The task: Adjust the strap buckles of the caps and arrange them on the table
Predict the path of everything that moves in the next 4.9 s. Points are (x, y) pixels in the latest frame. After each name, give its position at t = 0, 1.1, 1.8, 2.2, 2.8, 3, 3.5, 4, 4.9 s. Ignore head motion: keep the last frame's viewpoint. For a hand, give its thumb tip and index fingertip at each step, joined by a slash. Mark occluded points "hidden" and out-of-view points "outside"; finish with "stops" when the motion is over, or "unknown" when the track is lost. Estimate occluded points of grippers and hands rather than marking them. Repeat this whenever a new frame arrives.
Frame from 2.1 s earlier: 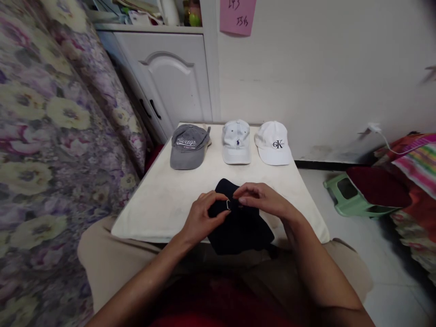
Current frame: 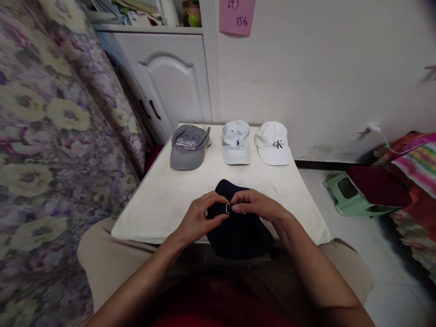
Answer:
left hand: (226, 214)/(229, 206) (218, 205)/(221, 200) (230, 211)/(218, 217) (234, 211)/(221, 214) (233, 207)/(219, 214) (228, 191)/(226, 213) (231, 204)/(221, 211) (226, 207)/(219, 211) (229, 209)/(229, 213)
right hand: (232, 211)/(232, 210) (232, 213)/(233, 213) (236, 213)/(241, 215) (241, 211)/(245, 214) (247, 200)/(248, 209) (247, 199)/(247, 209) (250, 215)/(248, 214) (261, 202)/(248, 198) (274, 218)/(255, 207)

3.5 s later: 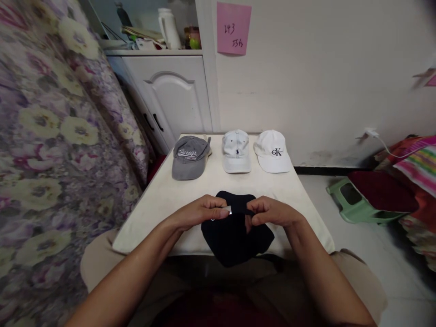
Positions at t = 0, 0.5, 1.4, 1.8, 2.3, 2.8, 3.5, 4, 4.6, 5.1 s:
navy baseball cap: (236, 232) (241, 227) (241, 229) (239, 228) (251, 254) (240, 213) (240, 203) (243, 208) stops
left hand: (231, 213)/(222, 220) (227, 216)/(220, 221) (229, 218)/(230, 223) (226, 213)/(226, 217) (223, 203)/(232, 205) (218, 171)/(231, 163) (217, 180)/(223, 173) (221, 190)/(226, 187) (225, 192)/(230, 187) (225, 191)/(229, 186)
right hand: (251, 224)/(249, 224) (261, 211)/(249, 207) (274, 227)/(256, 216) (274, 234)/(266, 224) (289, 213)/(268, 206) (274, 183)/(256, 183) (263, 176)/(257, 175) (262, 183)/(258, 184) (276, 242)/(274, 246) (259, 246)/(260, 244)

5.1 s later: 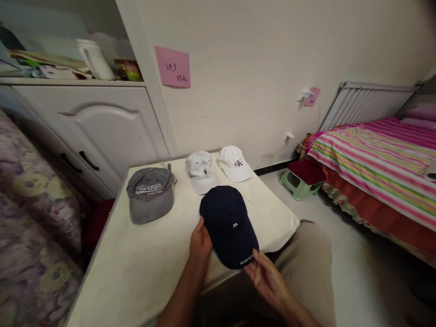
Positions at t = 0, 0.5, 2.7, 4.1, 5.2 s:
navy baseball cap: (228, 223) (242, 221) (262, 196) (262, 200) (262, 200)
left hand: (207, 216)/(209, 209) (213, 200)/(215, 196) (245, 199)/(237, 187) (169, 242)/(164, 237) (142, 212)/(138, 210)
right hand: (255, 252)/(255, 250) (273, 248)/(271, 243) (287, 217)/(290, 214) (220, 231)/(221, 233) (221, 231)/(221, 232)

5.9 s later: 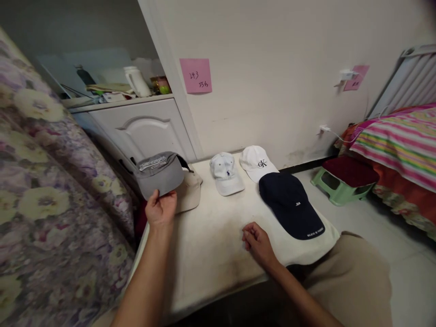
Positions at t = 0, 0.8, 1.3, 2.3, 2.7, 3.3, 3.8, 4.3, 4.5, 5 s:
gray "Always" baseball cap: (160, 175) (232, 247) (234, 261) (234, 270) (236, 278) (225, 239) (224, 239) (229, 258) (228, 248) (227, 241)
left hand: (157, 188)/(152, 183) (208, 267)/(209, 261) (210, 254)/(211, 247) (199, 257)/(203, 251) (191, 259)/(198, 253) (168, 227)/(184, 215) (176, 234)/(193, 217) (192, 252)/(199, 247) (192, 229)/(197, 227) (197, 228)/(200, 233)
right hand: (243, 232)/(244, 233) (252, 236)/(245, 230) (252, 242)/(243, 236) (249, 241)/(240, 240) (250, 238)/(238, 243) (255, 215)/(249, 210) (251, 217)/(237, 209) (252, 239)/(243, 232) (239, 217)/(235, 213) (245, 215)/(245, 213)

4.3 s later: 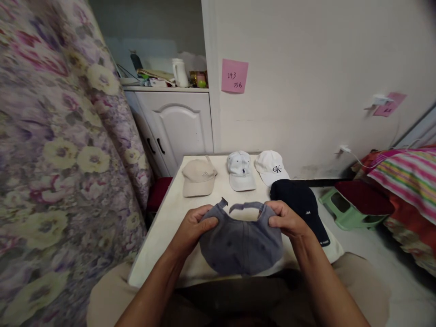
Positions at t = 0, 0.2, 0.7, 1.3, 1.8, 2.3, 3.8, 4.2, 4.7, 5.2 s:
gray "Always" baseball cap: (241, 240) (240, 232) (239, 227) (247, 248) (252, 243) (256, 243) (261, 242) stops
left hand: (218, 221)/(221, 221) (219, 204)/(220, 205) (220, 206)/(219, 212) (233, 234)/(235, 235) (246, 229)/(250, 231) (255, 230)/(261, 236) (251, 225)/(251, 234) (253, 226)/(254, 236) (255, 228)/(255, 237) (255, 227)/(257, 239)
right hand: (270, 224)/(260, 219) (260, 204)/(255, 201) (263, 205)/(261, 205) (258, 233)/(258, 237) (254, 221)/(253, 224) (253, 232)/(254, 228) (270, 211)/(260, 215) (271, 215)/(270, 224) (261, 221)/(261, 230) (258, 228)/(259, 236)

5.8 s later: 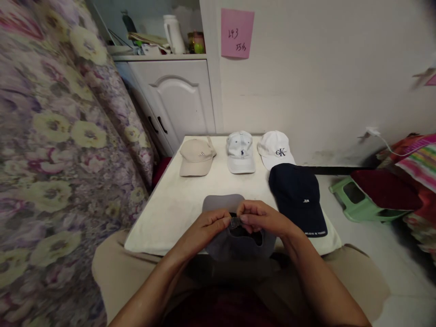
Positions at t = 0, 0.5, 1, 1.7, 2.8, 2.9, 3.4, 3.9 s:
left hand: (233, 219)/(225, 231) (233, 220)/(225, 230) (235, 220)/(233, 232) (235, 220)/(229, 231) (234, 219)/(232, 228) (234, 217)/(230, 228) (225, 208)/(224, 218) (233, 214)/(225, 228)
right hand: (239, 220)/(242, 222) (237, 223)/(240, 225) (236, 222)/(238, 218) (238, 220)/(238, 218) (233, 230)/(232, 217) (233, 226)/(232, 218) (234, 220)/(235, 213) (233, 222)/(233, 214)

